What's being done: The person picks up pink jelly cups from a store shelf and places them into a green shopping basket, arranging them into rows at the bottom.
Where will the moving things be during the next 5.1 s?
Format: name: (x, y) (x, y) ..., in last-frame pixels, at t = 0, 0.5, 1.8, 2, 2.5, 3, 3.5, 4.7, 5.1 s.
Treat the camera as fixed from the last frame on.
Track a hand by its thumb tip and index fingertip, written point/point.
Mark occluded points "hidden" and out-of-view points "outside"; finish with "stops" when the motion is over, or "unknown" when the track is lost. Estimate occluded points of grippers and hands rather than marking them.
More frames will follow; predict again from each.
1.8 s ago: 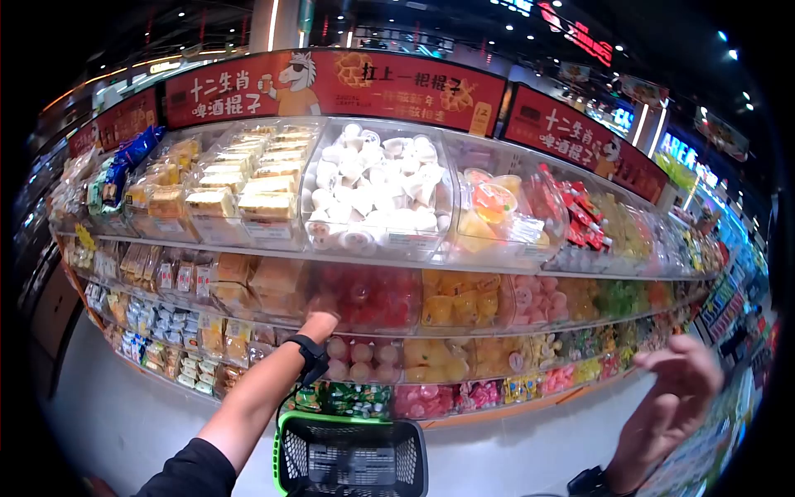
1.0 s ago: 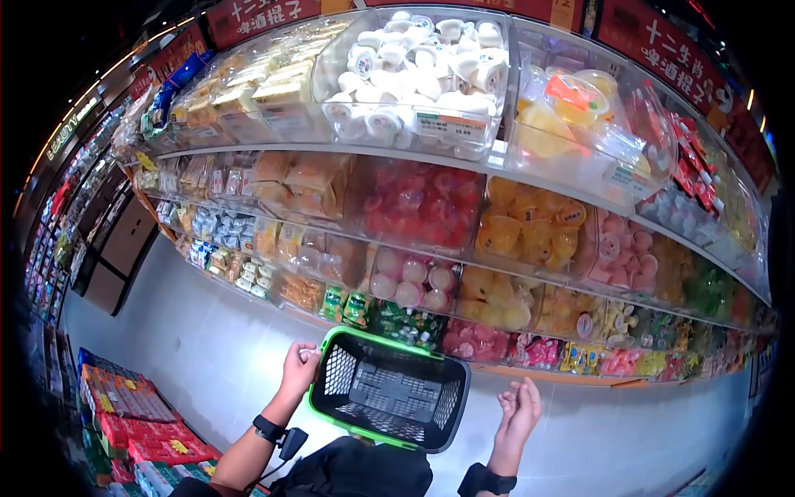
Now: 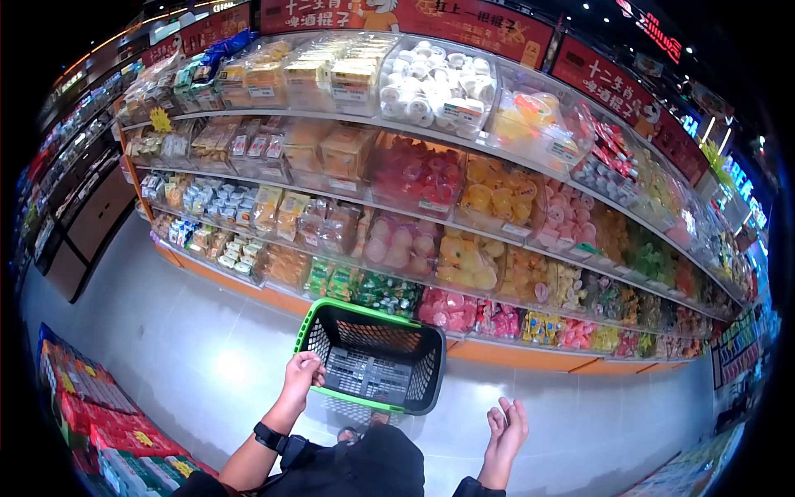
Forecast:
green and black shopping basket: (370, 358) (370, 358) (370, 358) (458, 372) (426, 371) (421, 367) stops
pink jelly cup: hidden hidden hidden hidden hidden (454, 324) (455, 320) (450, 350) (442, 362)
left hand: (317, 359)/(317, 358) (328, 356)/(328, 356) (438, 339)/(438, 324) (425, 340)/(433, 326) (422, 329)/(416, 325) (418, 321)/(411, 324) (416, 323)/(411, 326) (432, 347)/(428, 341) (440, 362)/(440, 357)
right hand: (515, 408)/(516, 401) (523, 417)/(527, 411) (496, 350)/(501, 342) (489, 347)/(495, 337) (471, 350)/(472, 348) (449, 326)/(460, 316) (450, 321)/(461, 311) (459, 343)/(451, 342) (455, 356)/(438, 365)

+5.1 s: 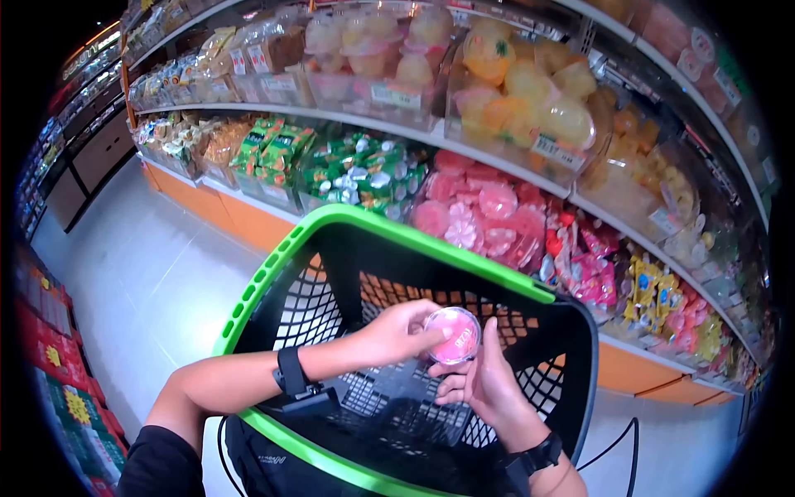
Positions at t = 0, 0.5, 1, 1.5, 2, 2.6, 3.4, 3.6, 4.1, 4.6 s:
pink jelly cup: (452, 335) (456, 338) (451, 339) (443, 359) (425, 352) (405, 398) (400, 408) stops
pink jelly cup: (462, 232) (462, 232) (462, 232) (462, 232) (462, 232) (462, 232) (462, 232) (462, 232) (473, 230) (489, 251)
left hand: (446, 334)/(450, 322) (440, 327)/(445, 321) (438, 318)/(444, 318) (439, 349)/(458, 341) (415, 356)/(430, 327) (406, 358)/(399, 358) (399, 305)/(400, 298) (403, 264)/(404, 256) (464, 239)/(464, 225) (483, 235)/(483, 227)
right hand: (494, 321)/(441, 344) (480, 326)/(449, 332) (479, 330)/(448, 333) (471, 333)/(458, 339) (442, 344)/(434, 348) (413, 400)/(409, 398) (395, 351)/(400, 347) (408, 304)/(418, 301) (466, 237)/(494, 246) (492, 252)/(504, 253)

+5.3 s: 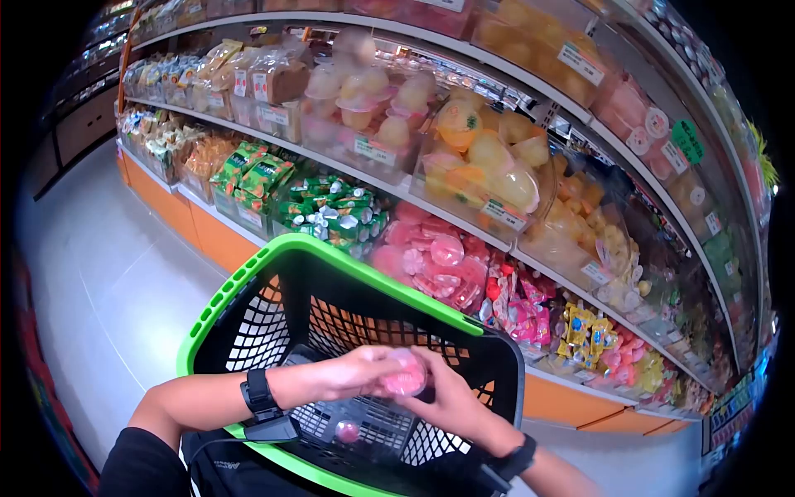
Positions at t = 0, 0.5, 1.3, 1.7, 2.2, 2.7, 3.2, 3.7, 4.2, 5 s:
pink jelly cup: (404, 373) (381, 360) (400, 343) (378, 368) (404, 353) (395, 352) (395, 350) (393, 350) (385, 361) (358, 397)
left hand: (403, 361)/(414, 365) (382, 344)/(386, 347) (388, 331)/(402, 329) (394, 343)/(396, 342) (393, 348)/(404, 338) (389, 339)/(401, 335) (389, 337)/(399, 336) (388, 339)/(399, 337) (375, 350)/(382, 344) (351, 402)/(358, 401)
right hand: (400, 400)/(417, 348) (378, 359)/(386, 348) (423, 352)/(427, 340) (375, 382)/(394, 346) (428, 355)/(418, 342) (421, 360)/(401, 344) (423, 360)/(409, 347) (423, 360)/(408, 345) (398, 356)/(382, 354) (351, 406)/(350, 404)

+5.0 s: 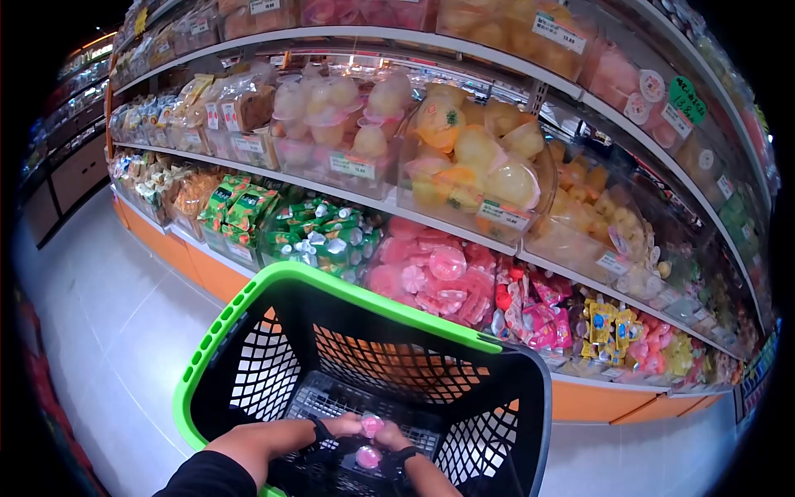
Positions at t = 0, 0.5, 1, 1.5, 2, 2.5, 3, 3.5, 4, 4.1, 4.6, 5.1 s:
pink jelly cup: (371, 426) (368, 428) (365, 431) (366, 433) (363, 441) (369, 444) (360, 441) stops
pink jelly cup: hidden hidden hidden hidden hidden hidden hidden hidden (478, 299) (473, 297) (462, 344) (380, 405)
left hand: (367, 431)/(374, 429) (369, 434)/(370, 432) (361, 437)/(354, 433) (359, 444)/(352, 439) (362, 444)/(354, 441) (366, 443)/(357, 430) (377, 415)/(370, 407) (375, 353)/(373, 339) (350, 343)/(357, 301) (350, 344)/(357, 301) (365, 361)/(354, 309) (386, 383)/(392, 385)
right hand: (368, 434)/(367, 433) (378, 437)/(384, 431) (453, 308)/(465, 311) (477, 322)/(481, 337) (476, 329)/(478, 341) (483, 337)/(488, 353) (463, 331)/(465, 343) (468, 311)/(495, 297) (463, 315)/(483, 302) (460, 314)/(477, 295) (468, 355)/(484, 332) (411, 399)/(406, 397)

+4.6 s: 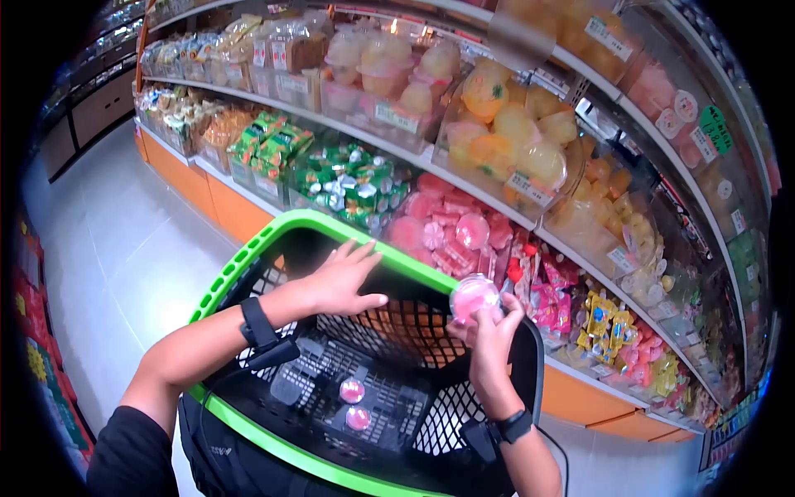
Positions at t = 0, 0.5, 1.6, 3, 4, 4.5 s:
pink jelly cup: (475, 301) (389, 345) (405, 363) (369, 366) (352, 388) (354, 389)
left hand: (380, 302)/(376, 251) (399, 324)/(403, 328) (392, 360)/(404, 346) (375, 354)/(378, 349) (348, 388)/(356, 389) (423, 303)/(425, 296)
right hand: (479, 311)/(496, 293) (420, 344)/(414, 342) (416, 341)/(411, 337) (386, 363)/(384, 363) (352, 389)/(358, 391) (435, 302)/(443, 302)

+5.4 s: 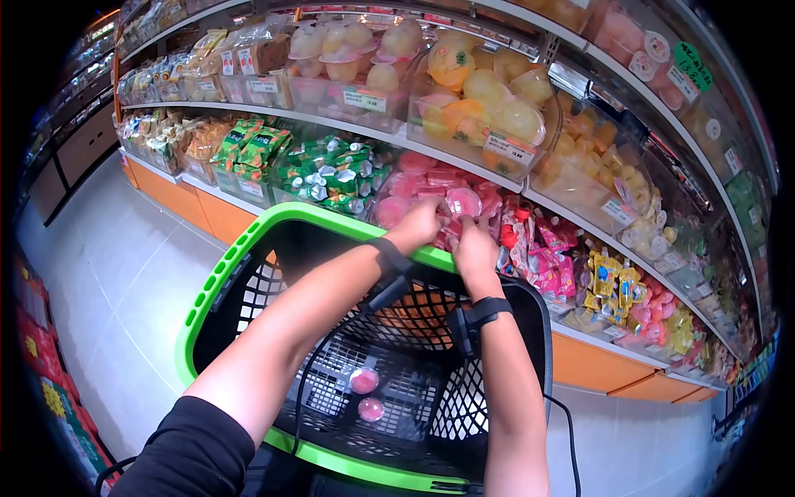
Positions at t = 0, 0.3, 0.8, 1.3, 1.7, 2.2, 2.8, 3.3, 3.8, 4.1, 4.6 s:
pink jelly cup: hidden hidden hidden (496, 221) (506, 249) (414, 298) (390, 324) (408, 322) (398, 325) (395, 307) (366, 364)
left hand: (447, 223)/(446, 216) (449, 236)/(444, 206) (443, 232)/(437, 205) (452, 238)/(463, 203) (455, 228)/(462, 204) (410, 286)/(418, 280) (376, 294)/(380, 298) (375, 332)/(387, 306) (380, 321)/(382, 324) (377, 310)/(381, 310) (374, 352)/(367, 358)
right hand: (453, 242)/(465, 220) (456, 237)/(478, 213) (471, 234)/(488, 225) (489, 221)/(508, 211) (517, 246)/(504, 249) (433, 300)/(425, 296) (401, 332)/(399, 303) (412, 315)/(410, 308) (415, 307)/(402, 298) (418, 299)/(405, 290) (373, 359)/(377, 350)

